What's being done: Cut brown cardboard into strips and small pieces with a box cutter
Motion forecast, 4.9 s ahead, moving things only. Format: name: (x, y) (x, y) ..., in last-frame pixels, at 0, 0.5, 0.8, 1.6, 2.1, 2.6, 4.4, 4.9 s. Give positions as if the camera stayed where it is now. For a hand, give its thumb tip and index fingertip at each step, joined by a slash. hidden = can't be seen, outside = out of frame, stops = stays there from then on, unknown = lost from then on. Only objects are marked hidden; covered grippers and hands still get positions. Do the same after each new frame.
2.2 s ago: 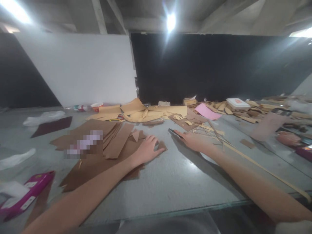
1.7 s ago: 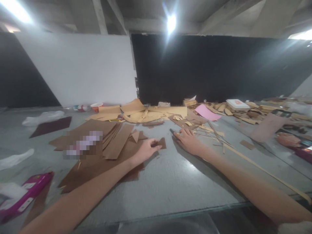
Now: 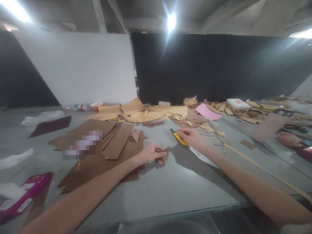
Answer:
small brown cardboard piece: (165, 153) (164, 153) (163, 156) (163, 158) (163, 156) (163, 156) (142, 137) (142, 137)
long brown cardboard strip: (119, 140) (119, 140) (119, 140) (119, 140) (119, 140) (119, 140) (121, 139) (134, 142)
left hand: (170, 154)/(164, 159) (170, 152)/(166, 154) (169, 148)/(166, 155) (168, 151)/(164, 157) (169, 148)/(164, 155) (168, 146)/(164, 154) (127, 139)/(121, 132) unknown
right hand: (177, 133)/(180, 139) (168, 147)/(169, 152) (168, 149)/(170, 155) (169, 152)/(173, 158) (184, 134)/(180, 130) (168, 150)/(167, 153) (172, 148)/(171, 151) (173, 144)/(171, 144)

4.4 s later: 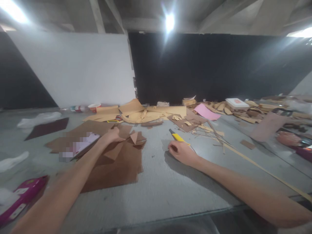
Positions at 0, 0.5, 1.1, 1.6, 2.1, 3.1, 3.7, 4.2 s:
long brown cardboard strip: (118, 140) (132, 144) (154, 150) (149, 152) stops
right hand: (171, 149)/(170, 152) (172, 145)/(170, 145) (172, 140)/(177, 144) (170, 144)/(173, 149) stops

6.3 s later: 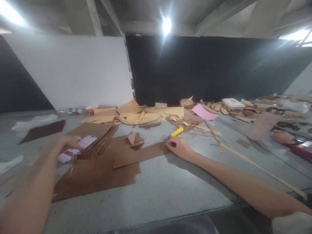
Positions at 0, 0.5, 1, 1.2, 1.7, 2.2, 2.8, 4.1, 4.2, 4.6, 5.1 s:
right hand: (167, 144)/(168, 147) (167, 144)/(168, 147) (168, 144)/(168, 147) (168, 144)/(168, 147) (167, 146)/(168, 148) (168, 145)/(168, 149) (167, 146)/(170, 150) (166, 152)/(168, 155) (165, 154)/(168, 157) (167, 157)/(169, 160) (167, 157)/(169, 161)

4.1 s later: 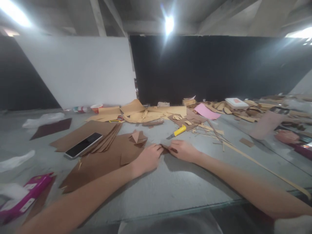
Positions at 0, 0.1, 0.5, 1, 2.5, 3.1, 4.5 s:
long brown cardboard strip: (145, 153) (145, 153) (145, 154) (145, 154) (145, 154) (165, 151) (166, 150)
right hand: (169, 149)/(171, 153) (168, 151)/(171, 154) (170, 154)/(172, 158) (170, 155)/(172, 158) (169, 155)/(171, 158) (169, 156)/(170, 158) (175, 151)/(174, 154)

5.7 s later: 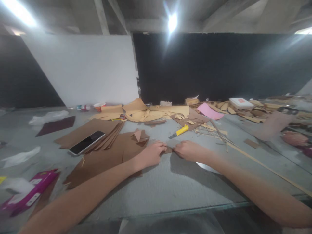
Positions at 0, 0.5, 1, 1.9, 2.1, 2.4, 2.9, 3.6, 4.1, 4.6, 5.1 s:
yellow box cutter: (180, 131) (180, 131) (180, 131) (180, 131) (180, 131) (180, 131) (181, 133) (188, 123) (178, 133) (168, 142) (167, 144)
long brown cardboard strip: (169, 150) (169, 150) (167, 150) (168, 150) (163, 176) (163, 176) (171, 174) (174, 140) (171, 135) (176, 133) (176, 133)
left hand: (158, 154)/(167, 155) (157, 154)/(167, 156) (160, 151)/(163, 156) (156, 155)/(166, 155) (156, 155)/(165, 154) (160, 150)/(165, 154) (156, 150)/(165, 150) (157, 151)/(162, 148) (158, 152)/(163, 143) (158, 150)/(163, 145) (158, 149)/(162, 146)
right hand: (179, 151)/(179, 155) (180, 157)/(179, 156) (174, 157)/(175, 156) (180, 150)/(175, 151) (177, 149)/(172, 149) (177, 148)/(171, 149) (182, 135)/(179, 132) (189, 125)/(187, 125) (180, 139)/(175, 128) (172, 150)/(169, 140) (173, 152)/(167, 140)

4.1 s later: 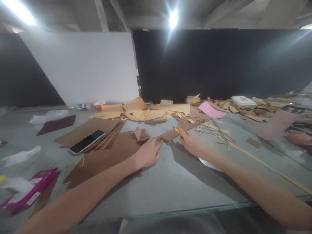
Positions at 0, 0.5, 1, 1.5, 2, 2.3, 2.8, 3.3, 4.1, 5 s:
yellow box cutter: (178, 132) (169, 142) (167, 143) (166, 142) (166, 140) (166, 141) (166, 141) (167, 141) (170, 143) (173, 145)
long brown cardboard strip: (172, 134) (177, 133) stops
right hand: (181, 138)/(176, 127) (173, 149)/(169, 139) (174, 152)/(168, 139) (172, 151)/(167, 139) (172, 150)/(168, 137) (172, 150)/(168, 137) (172, 151)/(166, 138) (171, 149)/(167, 138) (174, 148)/(166, 138) (178, 151)/(169, 144)

